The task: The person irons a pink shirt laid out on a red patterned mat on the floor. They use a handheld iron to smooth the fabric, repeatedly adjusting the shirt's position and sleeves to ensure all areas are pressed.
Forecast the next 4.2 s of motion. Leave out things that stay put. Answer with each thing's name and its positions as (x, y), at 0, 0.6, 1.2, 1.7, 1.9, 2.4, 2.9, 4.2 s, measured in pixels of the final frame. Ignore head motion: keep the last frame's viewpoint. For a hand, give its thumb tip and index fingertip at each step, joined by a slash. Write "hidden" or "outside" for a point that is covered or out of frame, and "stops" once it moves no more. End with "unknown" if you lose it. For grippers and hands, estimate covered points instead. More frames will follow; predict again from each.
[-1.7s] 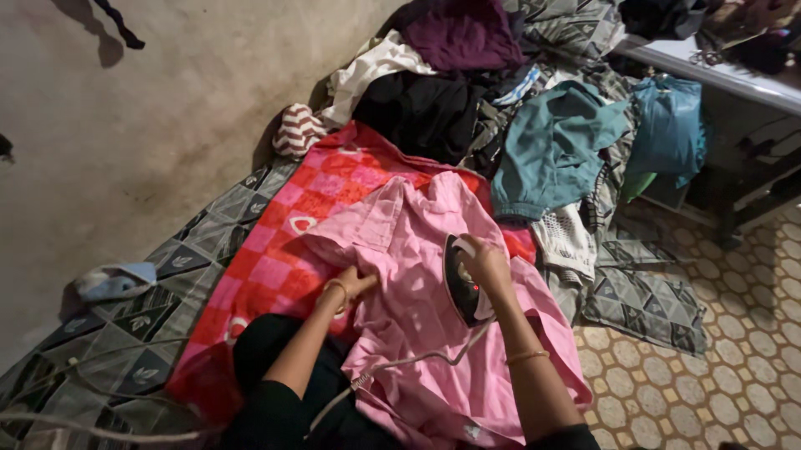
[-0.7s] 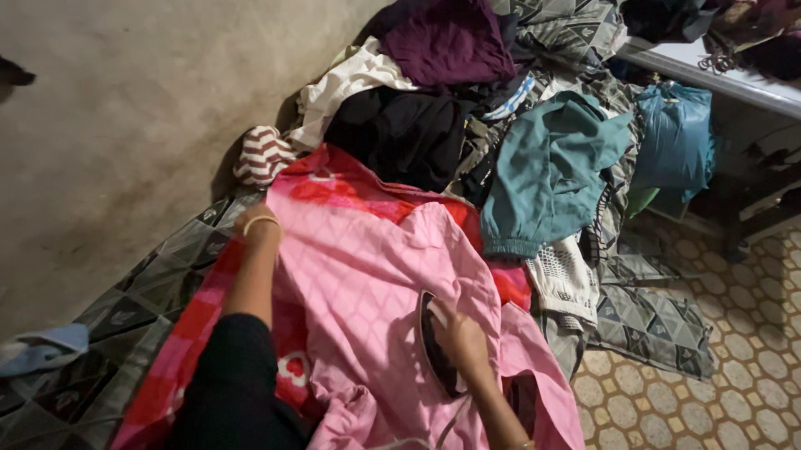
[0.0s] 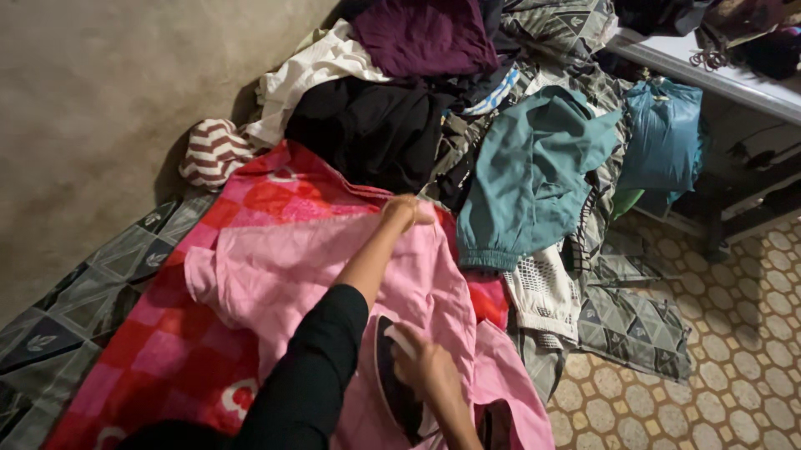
pink shirt: (388, 319) (371, 334) (371, 373) (379, 373) (384, 361) (381, 358) (381, 359) (374, 368)
black and white corded iron: (403, 378) (401, 367) (402, 367) (383, 364) (385, 364) (384, 370) (387, 369) (399, 359)
left hand: (433, 217)/(416, 207) (320, 218)/(321, 206) (267, 297)/(269, 299) (224, 291)/(215, 291) (238, 270)/(217, 274) (262, 262)/(250, 262) (247, 249)/(235, 261) (278, 319)/(282, 288)
right hand: (394, 352)/(399, 325) (391, 344)/(396, 318) (388, 343)/(394, 318) (369, 340)/(374, 314) (372, 342)/(376, 316) (367, 348)/(374, 321) (371, 348)/(377, 321) (384, 335)/(391, 311)

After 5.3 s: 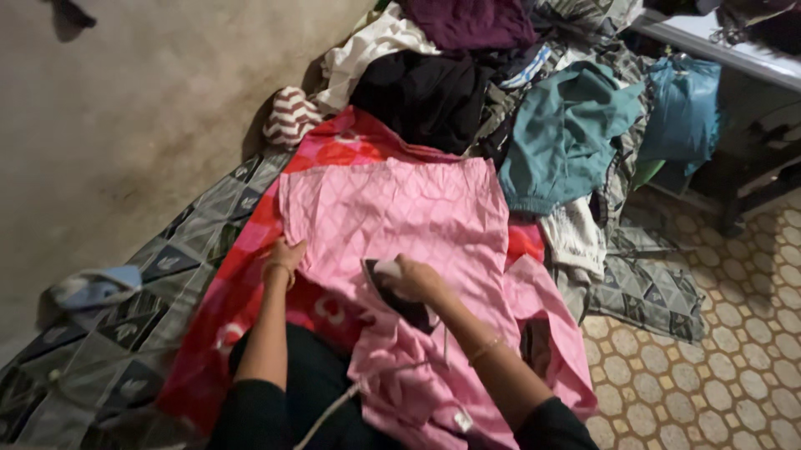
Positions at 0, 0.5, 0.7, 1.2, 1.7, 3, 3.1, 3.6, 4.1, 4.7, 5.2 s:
pink shirt: (425, 294) (419, 265) (416, 258) (414, 262) (417, 265) (432, 269) (436, 278) (434, 285) (435, 280) (434, 258) (436, 248)
black and white corded iron: (400, 292) (410, 287) (410, 287) (410, 287) (410, 287) (410, 287) (410, 287) (410, 287) (382, 270) (351, 255) (320, 195)
left hand: (311, 238)/(290, 235) (306, 208)/(294, 206) (307, 205)/(294, 205) (300, 195)/(291, 197) (294, 177)/(293, 187) (322, 251)/(290, 242) (328, 259)/(295, 245) (307, 251)/(270, 227) (302, 237)/(299, 222) (300, 247)/(280, 219) (299, 249)/(288, 230)
right hand: (389, 280)/(398, 261) (493, 167)/(502, 170) (494, 171)/(499, 173) (486, 177)/(488, 175) (483, 180)/(489, 177) (501, 242)/(506, 250) (494, 237)/(502, 247) (468, 239)/(475, 234) (376, 264)/(373, 235) (349, 249)/(344, 228) (313, 179)/(313, 164)

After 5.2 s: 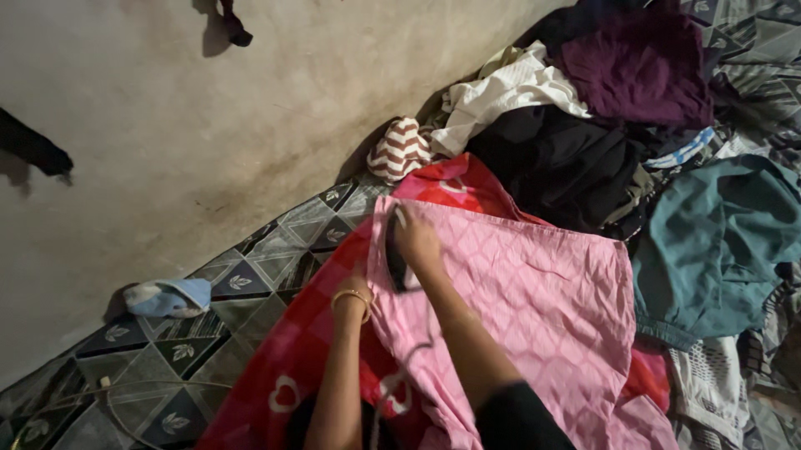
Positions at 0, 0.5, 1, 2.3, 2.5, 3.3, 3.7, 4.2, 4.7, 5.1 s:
pink shirt: (513, 328) (513, 331) (510, 326) (517, 320) (515, 318) (512, 323) (496, 324) (504, 336) (492, 338) (492, 347)
black and white corded iron: (404, 249) (397, 253) (403, 314) (425, 246) (424, 223) (464, 276) (468, 249) (511, 351) (500, 238) (532, 352)
left hand: (363, 287)/(356, 261) (364, 265)/(350, 247) (365, 256)/(357, 243) (375, 278)/(382, 258) (375, 279)/(381, 258) (376, 281)/(380, 258) (373, 287)/(379, 254) (392, 283)/(385, 249) (417, 302)/(400, 260) (422, 301)/(402, 260)
right hand: (399, 224)/(403, 206) (394, 229)/(401, 213) (396, 291)/(396, 269) (426, 225)/(432, 209) (425, 201)/(430, 184) (469, 258)/(476, 237) (470, 229)/(478, 209) (517, 335)/(524, 311) (504, 219)/(506, 198) (535, 338)/(545, 310)

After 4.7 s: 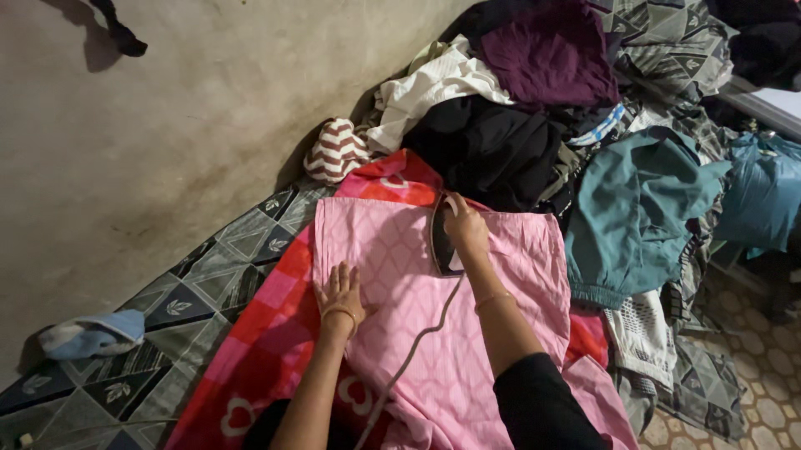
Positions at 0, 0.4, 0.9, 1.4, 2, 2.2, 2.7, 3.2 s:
pink shirt: (451, 331) (451, 340) (450, 328) (454, 335) (443, 358) (426, 360) (415, 359) (411, 334)
black and white corded iron: (448, 234) (487, 339) (481, 273) (482, 303) (488, 378) (472, 386) (446, 378) (444, 370)
left hand: (375, 306)/(353, 265) (379, 304)/(356, 266) (382, 303)/(359, 264) (357, 281)/(332, 254) (309, 290)/(308, 263) (294, 302)/(277, 272) (351, 272)/(340, 258) (362, 236)/(349, 215)
right hand: (450, 214)/(450, 194) (489, 326)/(496, 298) (484, 256)/(490, 235) (488, 286)/(490, 265) (490, 356)/(499, 328) (469, 358)/(477, 331) (444, 359)/(448, 330) (443, 354)/(448, 324)

